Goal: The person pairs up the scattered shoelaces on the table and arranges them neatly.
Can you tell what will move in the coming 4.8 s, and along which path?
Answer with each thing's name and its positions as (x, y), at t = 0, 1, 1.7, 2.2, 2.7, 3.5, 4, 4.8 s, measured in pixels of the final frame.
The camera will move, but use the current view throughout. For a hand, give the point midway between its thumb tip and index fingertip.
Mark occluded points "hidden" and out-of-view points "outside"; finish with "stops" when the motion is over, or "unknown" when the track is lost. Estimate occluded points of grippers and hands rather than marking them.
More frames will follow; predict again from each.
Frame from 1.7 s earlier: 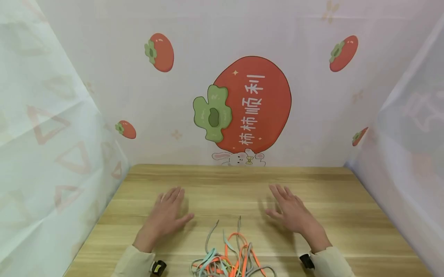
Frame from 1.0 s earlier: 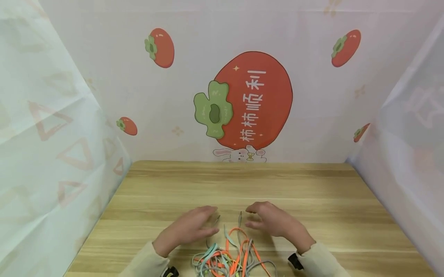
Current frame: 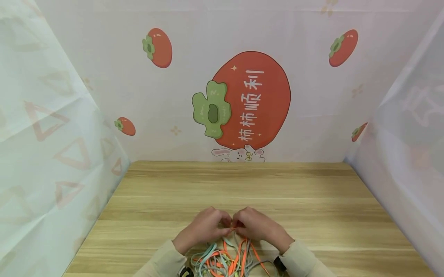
orange shoelace: (243, 246) (245, 231) (255, 231) (257, 218) (254, 216) (249, 213) (246, 213) (237, 209)
left hand: (230, 230) (220, 214) (205, 209) (196, 209) (188, 209) (175, 209) (168, 209) (158, 205)
right hand: (230, 231) (236, 220) (249, 221) (256, 223) (266, 222) (279, 221) (286, 220) (303, 217)

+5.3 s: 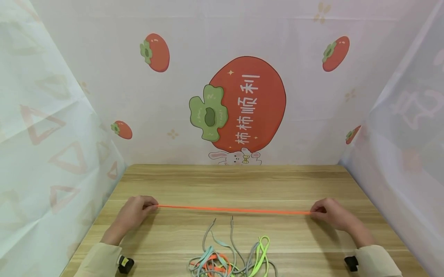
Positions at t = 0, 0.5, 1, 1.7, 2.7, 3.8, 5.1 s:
orange shoelace: (234, 211) (233, 207) (233, 205) (233, 200) stops
left hand: (153, 209) (148, 207) (145, 206) (149, 200) (148, 203) (154, 216) (217, 245)
right hand: (308, 217) (314, 211) (316, 208) (312, 203) (312, 204) (293, 209) (226, 262)

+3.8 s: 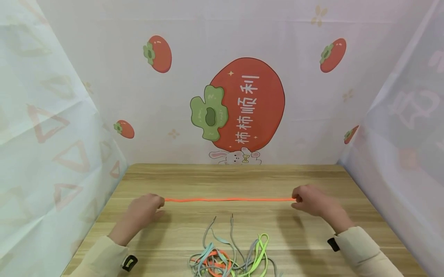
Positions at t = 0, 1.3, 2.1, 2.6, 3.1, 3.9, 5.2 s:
orange shoelace: (218, 265) (218, 265) (219, 264) (229, 250) (216, 242) (208, 215) (199, 210)
left hand: (156, 213) (217, 241) (222, 247) (224, 237) (218, 225) (205, 217) (184, 211)
right hand: (292, 207) (226, 257) (222, 253) (223, 238) (225, 227) (240, 224) (266, 222)

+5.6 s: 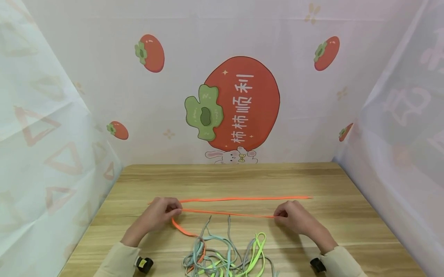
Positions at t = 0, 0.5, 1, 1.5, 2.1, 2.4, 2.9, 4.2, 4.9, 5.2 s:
orange shoelace: (201, 212) (208, 213) (212, 213) (215, 212) (221, 210) (224, 210) (229, 207) (231, 202) stops
left hand: (178, 213) (178, 217) (175, 218) (172, 217) (165, 215) (161, 215) (153, 212) (145, 207) (148, 208) (149, 209)
right hand: (272, 220) (281, 215) (286, 212) (292, 209) (299, 208) (301, 208) (305, 206) (310, 203) stops

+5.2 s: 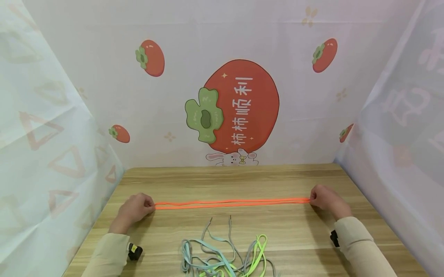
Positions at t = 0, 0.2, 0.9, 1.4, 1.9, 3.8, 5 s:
light blue shoelace: (208, 246) (208, 246) (208, 246) (208, 246) (208, 246) (212, 265) (221, 240)
left hand: (150, 211) (151, 211) (143, 215) (152, 215) (181, 223) (216, 252) (220, 245)
right hand: (313, 204) (314, 204) (314, 205) (297, 203) (262, 213) (220, 258) (218, 247)

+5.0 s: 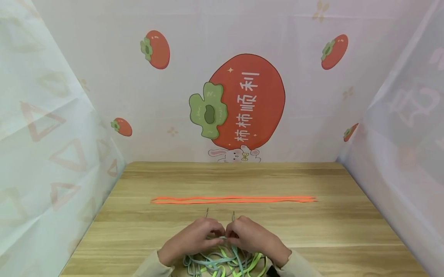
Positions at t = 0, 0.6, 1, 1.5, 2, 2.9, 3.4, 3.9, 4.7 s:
light blue shoelace: (223, 238) (224, 228) (219, 219) (217, 208) (216, 202) (224, 196) (228, 194) stops
left hand: (223, 242) (214, 232) (202, 223) (191, 214) (180, 207) (162, 199) (151, 197) (147, 197) (151, 194)
right hand: (220, 244) (231, 233) (239, 224) (250, 213) (262, 205) (276, 199) (282, 196) (291, 193) (301, 192)

